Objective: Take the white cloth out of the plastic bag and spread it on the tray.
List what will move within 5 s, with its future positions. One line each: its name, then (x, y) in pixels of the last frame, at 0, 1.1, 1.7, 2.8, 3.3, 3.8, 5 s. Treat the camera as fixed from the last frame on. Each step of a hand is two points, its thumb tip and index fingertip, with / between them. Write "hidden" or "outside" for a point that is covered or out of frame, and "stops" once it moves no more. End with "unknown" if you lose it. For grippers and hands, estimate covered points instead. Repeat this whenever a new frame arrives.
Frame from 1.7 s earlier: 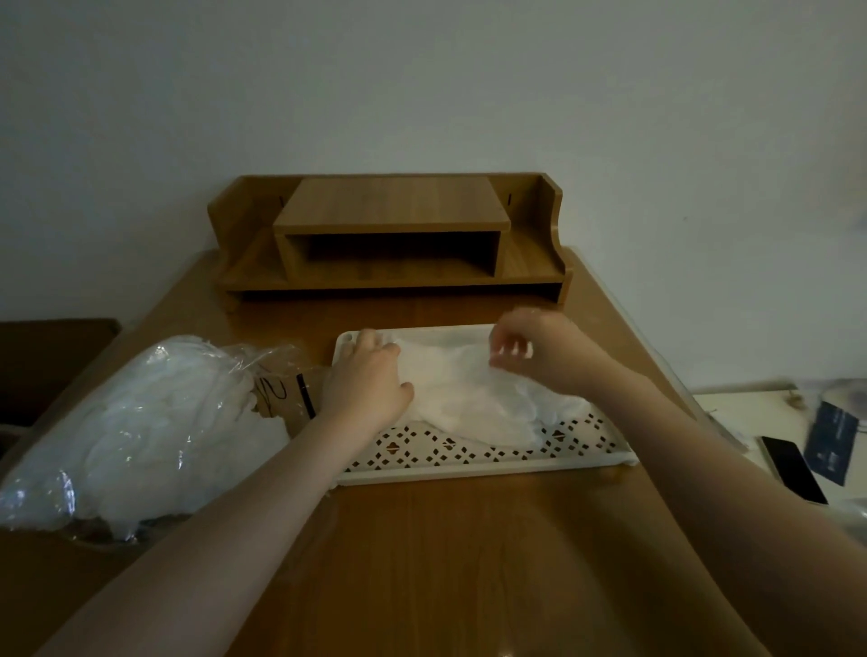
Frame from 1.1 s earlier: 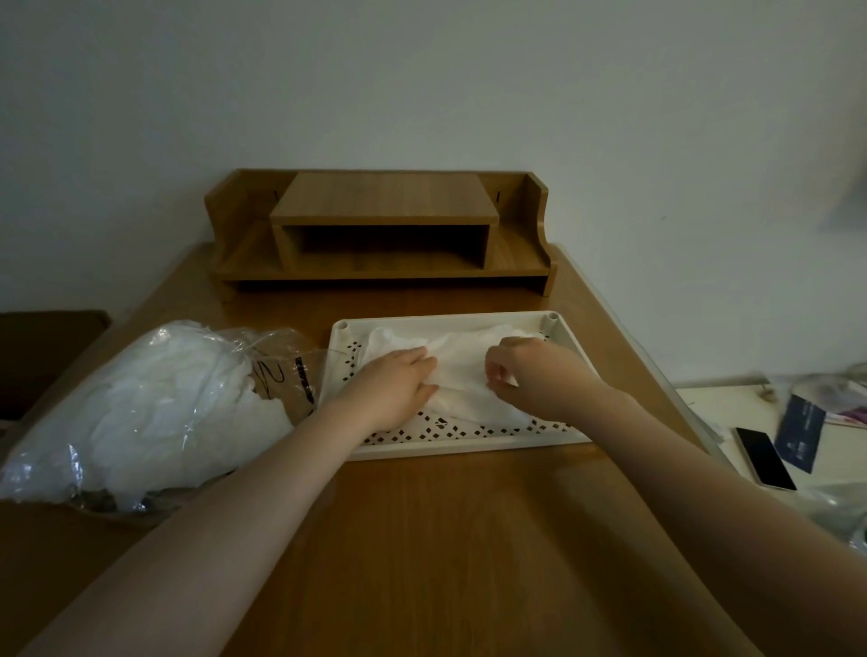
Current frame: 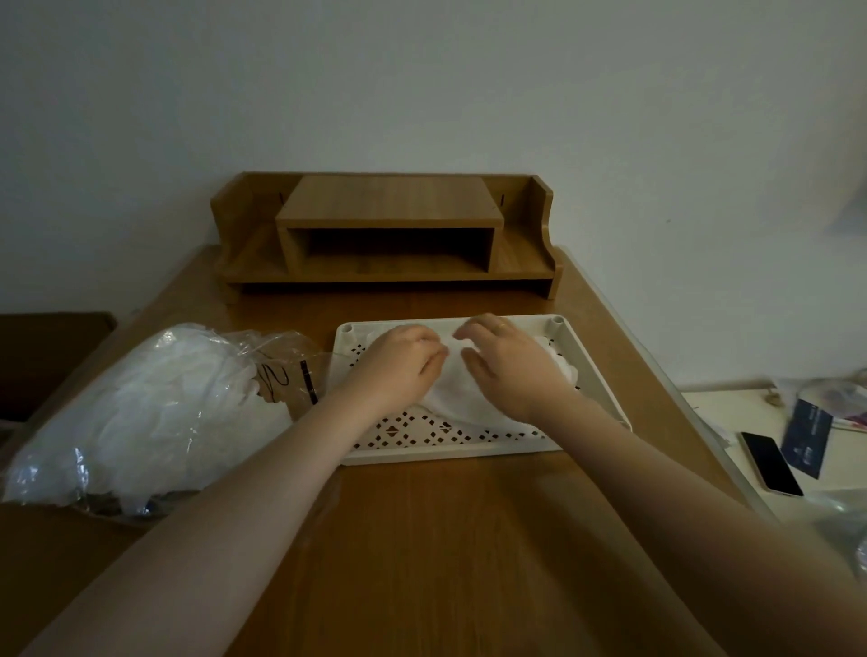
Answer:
white disposable glove: hidden (233, 466) (237, 429) (462, 411) (524, 383) (464, 375) (498, 324)
clear plastic bag of gloves: (163, 420) (144, 422) (139, 423) (147, 412) stops
left hand: (445, 347)/(448, 341) (280, 397)/(307, 395) (259, 408)/(271, 383) (498, 292)/(474, 283) (519, 273)/(524, 296) (479, 240)/(480, 285) (447, 273)/(456, 286)
right hand: (460, 343)/(451, 330) (297, 436)/(287, 438) (301, 385)/(300, 406) (462, 293)/(441, 308) (528, 318)/(468, 311) (480, 308)/(463, 290) (508, 325)/(500, 336)

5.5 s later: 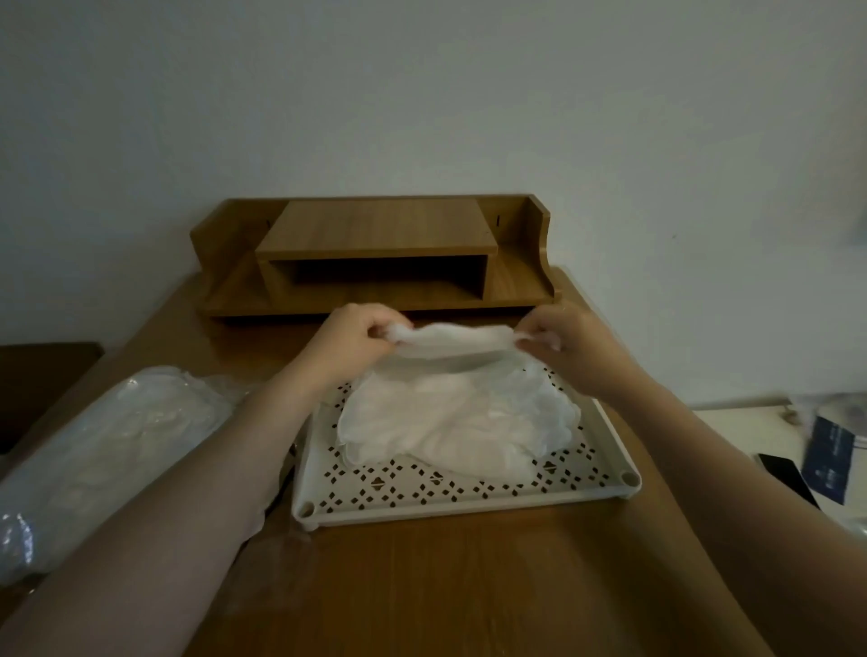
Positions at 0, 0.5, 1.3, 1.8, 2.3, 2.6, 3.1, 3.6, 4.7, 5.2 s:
white disposable glove: (461, 341) (439, 434) (430, 439) (454, 425) (456, 434) (352, 520) stops
white disposable glove: hidden hidden hidden hidden hidden hidden (237, 505) (241, 508) (387, 409) (433, 397)
clear plastic bag of gloves: (108, 463) (108, 463) (108, 463) (108, 463) (108, 463) (108, 463) (92, 482) (93, 479) (102, 470) (102, 470)
left hand: (405, 341)/(421, 329) (390, 404)/(403, 408) (393, 408)/(386, 413) (451, 408)/(449, 371) (445, 434)/(387, 364) (331, 446)/(358, 423) (205, 433)/(246, 402) (227, 427)/(255, 416) (384, 329)/(385, 357) (399, 324)/(404, 291)
right hand: (515, 337)/(511, 336) (487, 391)/(504, 418) (476, 473)/(467, 470) (419, 449)/(431, 370) (478, 462)/(508, 369) (407, 394)/(400, 386) (278, 500)/(264, 475) (255, 491)/(267, 491) (442, 277)/(408, 298) (453, 366)/(434, 374)

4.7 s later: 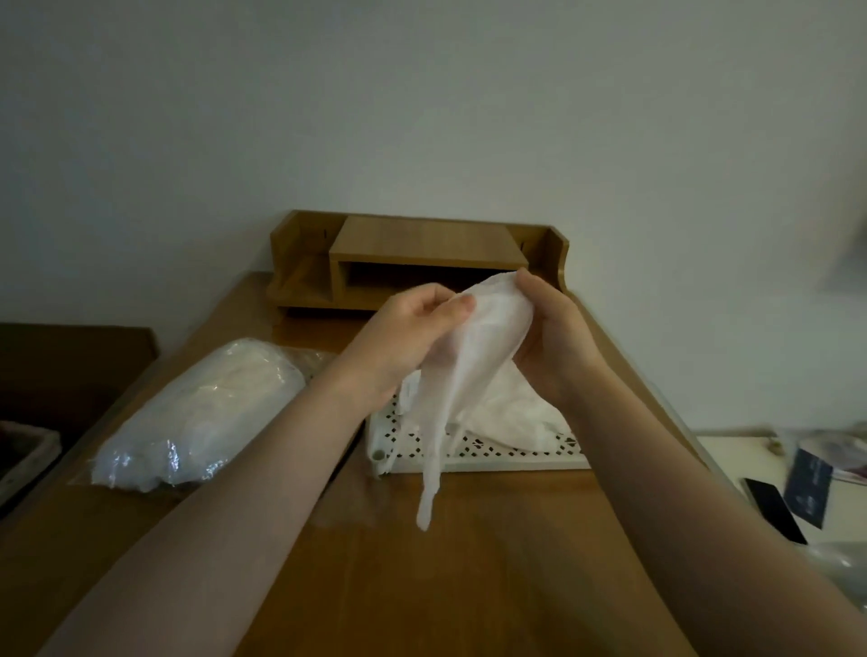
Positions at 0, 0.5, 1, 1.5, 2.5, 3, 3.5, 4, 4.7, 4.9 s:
white disposable glove: (467, 363) (505, 357) (527, 400) (517, 338) (492, 382) (505, 402) (495, 399) (490, 399) (495, 397) (492, 410)
left hand: (476, 301)/(473, 322) (482, 301)/(483, 279) (492, 354)/(492, 359) (463, 302)/(475, 308) (449, 381)/(451, 361) (483, 366)/(507, 350) (471, 406)/(433, 360) (436, 360)/(432, 361) (493, 406)/(458, 363) (471, 359)/(475, 325)
right hand: (514, 270)/(481, 287) (519, 334)/(502, 341) (523, 363)/(516, 389) (557, 333)/(546, 341) (515, 387)/(522, 402) (514, 374)/(526, 361) (520, 395)/(510, 380) (532, 425)/(517, 409) (489, 428)/(521, 369) (489, 379)/(504, 349)

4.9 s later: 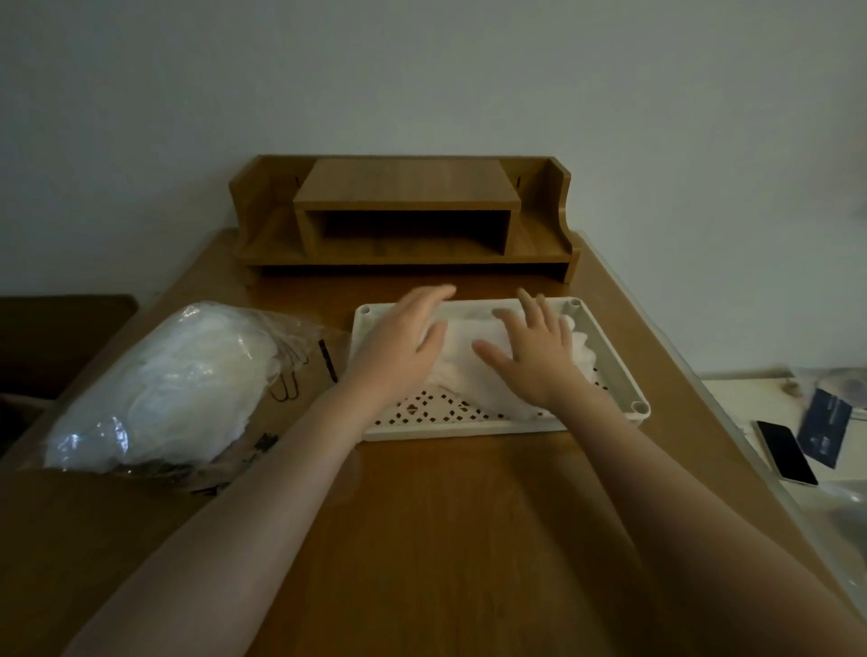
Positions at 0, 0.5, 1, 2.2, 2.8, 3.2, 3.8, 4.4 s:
white disposable glove: hidden hidden hidden (287, 350) (392, 356) (392, 356) (472, 357) (499, 289)
clear plastic bag of gloves: (176, 390) (150, 401) (135, 400) (155, 403) (177, 396) stops
left hand: (446, 318)/(452, 279) (308, 385)/(295, 351) (233, 342)/(251, 298) (248, 354)/(274, 332) (416, 249)/(423, 305) (385, 264)/(393, 262) (438, 301)/(442, 316) (433, 275)/(450, 272)
right hand: (471, 338)/(490, 303) (312, 405)/(301, 411) (254, 381)/(258, 366) (350, 324)/(343, 340) (440, 266)/(424, 287) (406, 323)/(405, 298) (495, 290)/(485, 324) (543, 277)/(538, 278)

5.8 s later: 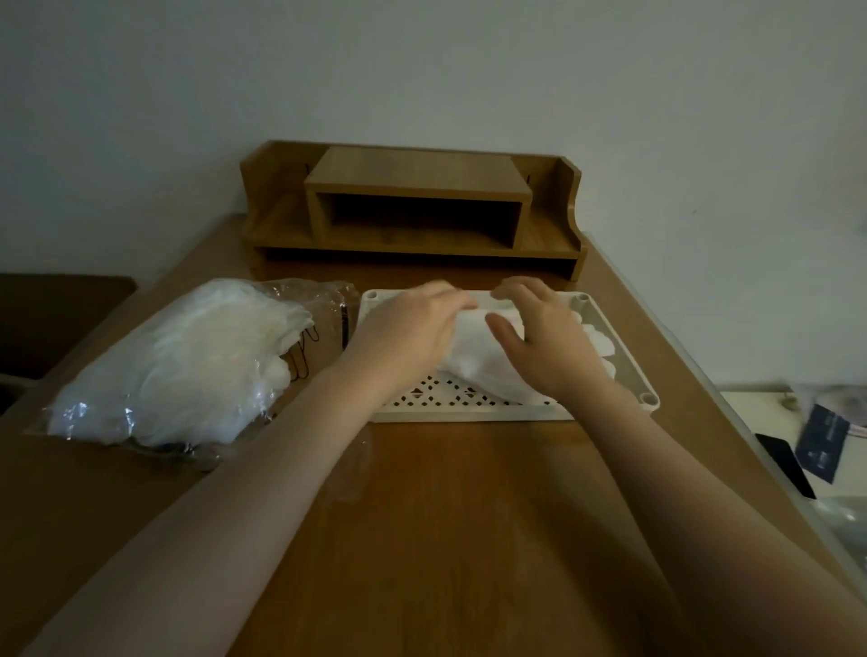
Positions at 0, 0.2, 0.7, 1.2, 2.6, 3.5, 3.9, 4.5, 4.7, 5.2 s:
white disposable glove: hidden hidden hidden (304, 360) (510, 329) (516, 340) (495, 334) (510, 356) (514, 349) (481, 340)
clear plastic bag of gloves: (187, 366) (187, 366) (160, 364) (165, 366) (198, 369) stops
left hand: (453, 305)/(475, 288) (371, 349)/(378, 365) (289, 319)/(311, 318) (294, 346)/(308, 346) (448, 316)/(451, 306) (462, 306)/(478, 299) (426, 315)/(428, 305) (501, 317)/(506, 282) (502, 347)/(480, 317) (497, 374)/(448, 308)
right hand: (485, 307)/(490, 287) (415, 317)/(391, 328) (295, 375)/(305, 368) (321, 348)/(323, 358) (603, 297)/(589, 289) (587, 309)/(562, 312) (558, 296)/(557, 312) (509, 333)/(499, 284) (570, 335)/(543, 295) (486, 357)/(498, 319)

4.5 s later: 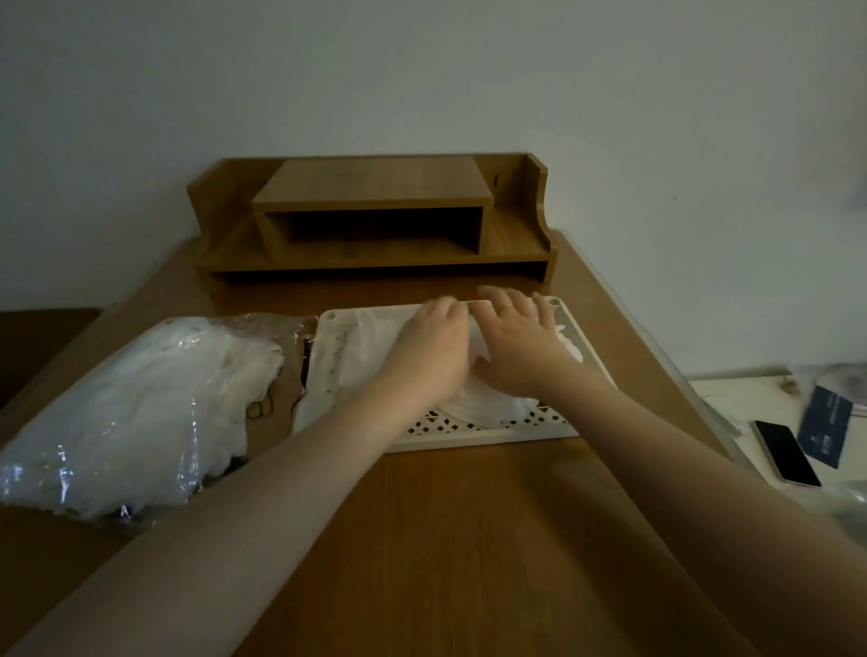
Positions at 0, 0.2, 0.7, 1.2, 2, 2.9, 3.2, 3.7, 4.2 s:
white disposable glove: (474, 373) (480, 364) (445, 357) (396, 382) stops
white disposable glove: hidden hidden hidden hidden (260, 379) (339, 366) (404, 365) (522, 432) (498, 382)
clear plastic bag of gloves: (146, 415) (146, 415) (146, 415) (146, 415) (95, 418) (97, 426) (121, 415) stops
left hand: (461, 333)/(465, 295) (465, 363)/(444, 331) (462, 393)/(410, 324) (362, 330)/(369, 305) (234, 384)/(275, 344) (223, 372)/(245, 333) (376, 373)/(379, 298) (471, 388)/(487, 422) (433, 343)/(447, 340)
right hand: (473, 348)/(460, 296) (538, 345)/(508, 304) (449, 375)/(464, 332) (377, 308)/(371, 305) (247, 411)/(251, 404) (429, 290)/(420, 295) (458, 289)/(455, 307) (560, 299)/(568, 317) (582, 319)/(574, 332)

